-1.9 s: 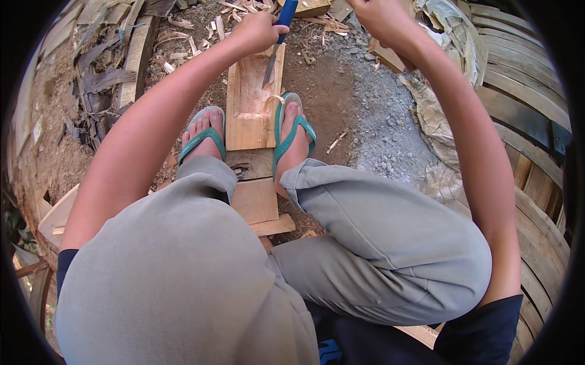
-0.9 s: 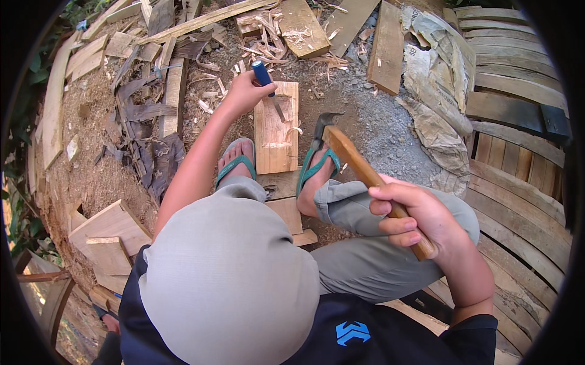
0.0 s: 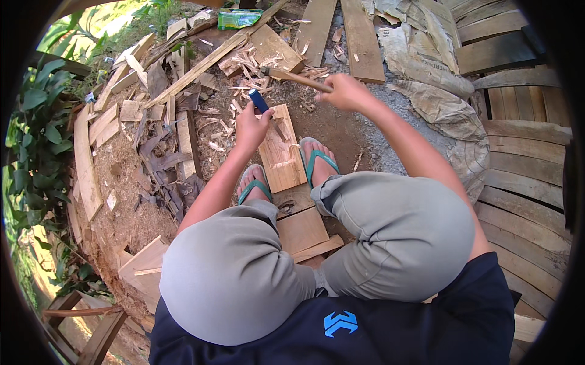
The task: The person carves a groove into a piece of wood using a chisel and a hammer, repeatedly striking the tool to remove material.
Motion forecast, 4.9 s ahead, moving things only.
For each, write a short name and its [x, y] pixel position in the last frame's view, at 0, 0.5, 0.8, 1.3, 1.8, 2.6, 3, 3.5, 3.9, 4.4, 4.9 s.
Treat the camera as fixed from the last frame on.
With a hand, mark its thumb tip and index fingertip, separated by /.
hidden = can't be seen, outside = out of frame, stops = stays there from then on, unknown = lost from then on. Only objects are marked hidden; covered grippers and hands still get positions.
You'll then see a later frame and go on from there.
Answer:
blue-handled chisel: [267, 114] [267, 118] [271, 117] [285, 109] [278, 105] [274, 107] [279, 107] [281, 106] [281, 106] [281, 105] [287, 115]
wooden-handled claw hammer: [304, 81] [355, 31] [323, 44] [338, 91] [311, 84] [304, 34] [299, 74] [301, 54] [298, 43] [305, 68] [311, 46]
left hand: [271, 111]/[261, 111] [270, 117]/[260, 114] [276, 115]/[268, 114] [292, 109]/[283, 108] [283, 95]/[276, 98] [278, 96]/[271, 100] [281, 96]/[276, 98] [284, 96]/[278, 96] [284, 95]/[278, 98] [285, 94]/[278, 99] [291, 121]/[288, 117]
right hand: [319, 99]/[329, 94] [378, 70]/[384, 76] [355, 70]/[368, 64] [364, 116]/[384, 119] [326, 113]/[345, 116] [305, 51]/[332, 47] [319, 86]/[336, 79] [325, 67]/[331, 64] [319, 59]/[323, 57] [325, 73]/[326, 70] [332, 63]/[334, 61]

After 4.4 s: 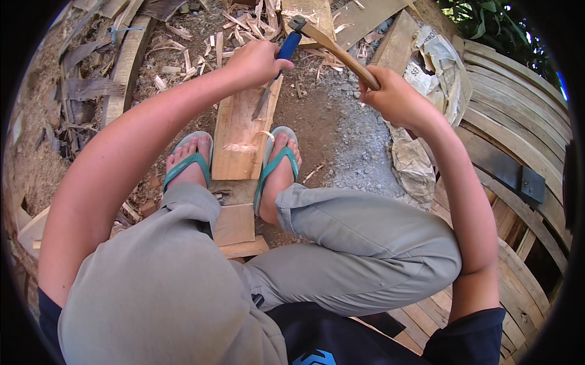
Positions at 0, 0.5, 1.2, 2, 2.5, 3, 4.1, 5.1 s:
blue-handled chisel: [276, 73] [286, 98] [268, 70] [268, 71] [272, 79] [265, 71] [268, 78] [267, 77]
wooden-handled claw hammer: [349, 62] [378, 48] [368, 27] [362, 28] [368, 43] [359, 34] [342, 44] [349, 45]
left hand: [293, 64]/[276, 62] [290, 109]/[283, 98] [277, 61]/[265, 61] [278, 63]/[268, 60] [284, 79]/[273, 73] [275, 63]/[263, 61] [281, 76]/[266, 72] [277, 68]/[266, 68]
right hand: [368, 86]/[370, 83] [383, 84]/[385, 82] [373, 53]/[377, 49] [365, 46]/[366, 40] [368, 64]/[370, 58] [367, 59]/[368, 53] [360, 73]/[359, 68] [362, 74]/[354, 66]

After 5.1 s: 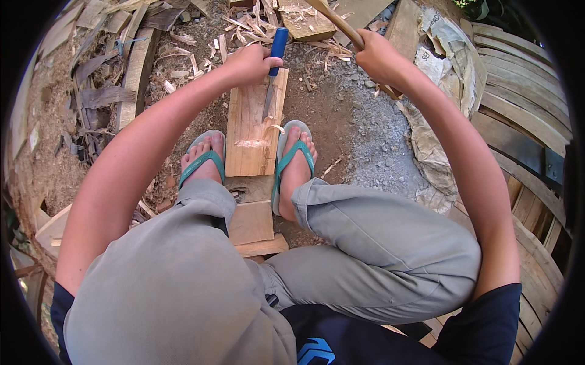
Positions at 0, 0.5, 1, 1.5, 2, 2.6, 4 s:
blue-handled chisel: [273, 73] [272, 74] [269, 73] [278, 75] [280, 77] [282, 86] [280, 81]
wooden-handled claw hammer: [347, 30] [336, 44] [367, 32] [357, 38] [349, 55] [365, 46] [344, 44]
left hand: [282, 63]/[272, 64] [281, 66]/[269, 67] [275, 64]/[266, 57] [287, 67]/[280, 60] [286, 67]/[280, 62] [289, 92]/[286, 84] [288, 79]/[281, 73]
right hand: [365, 58]/[356, 51] [361, 70]/[359, 66] [378, 60]/[383, 53] [372, 61]/[361, 54] [373, 80]/[365, 79] [378, 76]/[381, 69] [370, 72]/[369, 69]

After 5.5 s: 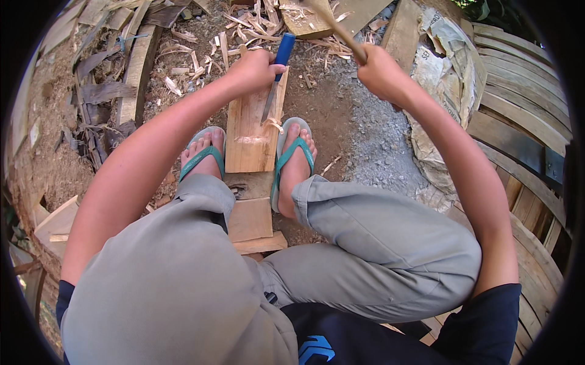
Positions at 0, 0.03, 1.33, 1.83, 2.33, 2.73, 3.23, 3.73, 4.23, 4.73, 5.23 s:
blue-handled chisel: [277, 77] [277, 77] [278, 79] [285, 106] [247, 90] [148, 60] hidden hidden hidden hidden hidden
wooden-handled claw hammer: [347, 39] [336, 53] [352, 36] [380, 34] [435, 159] [444, 243] outside [438, 356] [418, 337] [408, 220] [338, 162]
left hand: [284, 70]/[275, 69] [284, 70]/[275, 69] [285, 72]/[276, 72] [286, 118]/[282, 107] [249, 86]/[247, 85] [148, 65]/[149, 49] unknown
right hand: [366, 65]/[364, 61] [364, 69]/[363, 65] [368, 63]/[367, 60] [378, 63]/[386, 58] [454, 220]/[465, 216] [442, 262]/[455, 245] [423, 252]/[443, 228] [423, 226]/[436, 206] [432, 237]/[432, 219] [372, 142]/[384, 127] [312, 123]/[326, 115]

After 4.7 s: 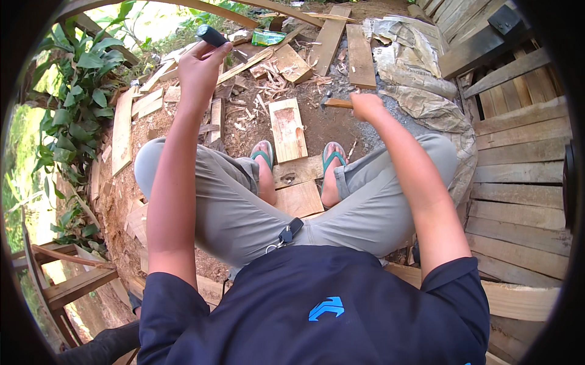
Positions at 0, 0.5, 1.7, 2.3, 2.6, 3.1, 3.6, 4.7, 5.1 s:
blue-handled chisel: [224, 44] [238, 43] hidden [237, 43] [248, 36] [241, 43] [242, 41] [235, 49] [230, 47]
wooden-handled claw hammer: [344, 103] [315, 115] stops
wood block with carved groove: [288, 130] [288, 130] [288, 130] [288, 130] [288, 130] [288, 130] [288, 130] [283, 128] [287, 109]
left hand: [229, 43]/[225, 40] [242, 40]/[239, 37] [243, 40]/[240, 35] [242, 44]/[237, 41] [256, 40]/[251, 35] [250, 47]/[243, 42] [250, 46]/[245, 40] [243, 49]/[236, 47] [237, 47]/[230, 44]
right hand: [354, 113]/[356, 102] [324, 128]/[332, 122] [297, 136]/[294, 132] [301, 129]/[300, 129] [323, 103]/[323, 92] [292, 137]/[295, 128] [300, 140]/[299, 140] [274, 160]/[292, 130] [297, 132]/[278, 116]

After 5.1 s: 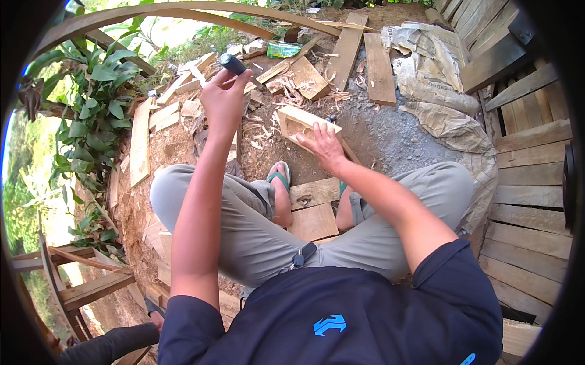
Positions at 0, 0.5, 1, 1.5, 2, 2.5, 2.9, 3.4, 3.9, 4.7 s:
blue-handled chisel: [241, 71] [238, 66] [241, 64] [239, 64] [230, 64] [221, 61] [222, 62] [230, 62] stops
wood block with carved groove: [307, 129] [317, 50] [325, 67] [330, 61] [328, 71] [315, 124] [307, 148] stops
left hand: [248, 72]/[242, 67] [246, 67]/[240, 62] [251, 66]/[245, 61] [249, 66]/[244, 62] [238, 65]/[233, 61] [229, 60]/[223, 55] [229, 61]/[223, 54] [238, 63]/[230, 55] [239, 63]/[233, 59] [244, 63]/[237, 59]
right hand: [318, 151]/[298, 135] [346, 57]/[316, 70] [343, 78]/[319, 81] [345, 76]/[318, 76] [353, 101]/[331, 52] [307, 143]/[344, 110] [298, 174]/[324, 140] [293, 176]/[314, 144] [294, 174]/[313, 141] [347, 150]/[352, 142]

